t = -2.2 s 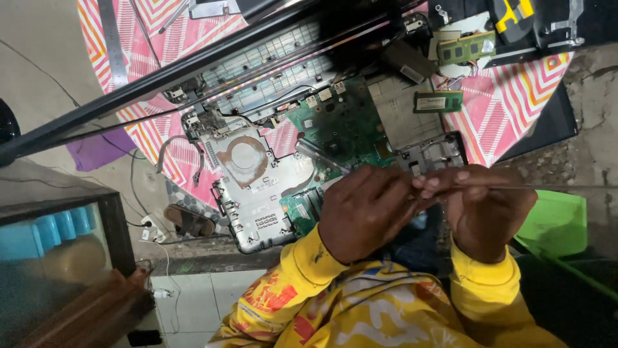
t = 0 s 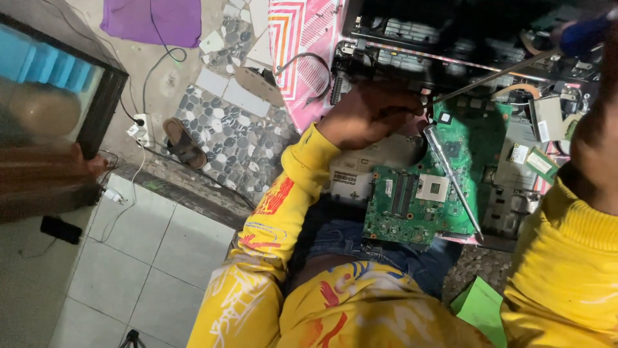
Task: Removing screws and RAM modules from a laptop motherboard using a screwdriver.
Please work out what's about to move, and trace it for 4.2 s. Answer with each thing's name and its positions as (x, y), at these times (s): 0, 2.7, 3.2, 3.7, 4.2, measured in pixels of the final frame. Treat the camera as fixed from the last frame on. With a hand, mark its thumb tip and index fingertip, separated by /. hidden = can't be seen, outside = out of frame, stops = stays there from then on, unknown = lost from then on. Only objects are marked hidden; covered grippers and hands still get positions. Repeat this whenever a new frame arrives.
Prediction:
long screwdriver with blue and white handle: (526, 63) hidden (530, 69) (529, 77) (523, 81)
left hand: (402, 122)/(419, 110) (406, 119)/(413, 114) (406, 122)/(415, 109) (404, 123)/(416, 110) (416, 126)/(427, 109)

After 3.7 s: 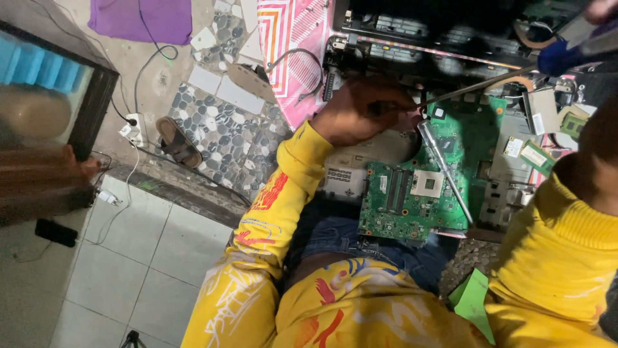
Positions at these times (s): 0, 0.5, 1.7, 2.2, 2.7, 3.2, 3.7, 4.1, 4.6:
long screwdriver with blue and white handle: (526, 71) (520, 77) (507, 97) (534, 97) (532, 98) (516, 137) (523, 161) (565, 208) (525, 216)
left hand: (401, 120)/(412, 107) (412, 123)/(423, 105) (414, 125)/(409, 101) (365, 120)/(373, 110) (364, 119)/(370, 113) (305, 43)/(305, 41) (307, 74)/(312, 61) (424, 185)/(431, 174) (418, 170)/(420, 170)
right hand: (599, 70)/(602, 47) outside/(570, 15) (429, 95)/(432, 99) (486, 89)/(472, 103) (520, 83)/(495, 100) (558, 125)/(546, 143) (571, 158)/(561, 163) (613, 209)/(578, 211) outside/(593, 214)

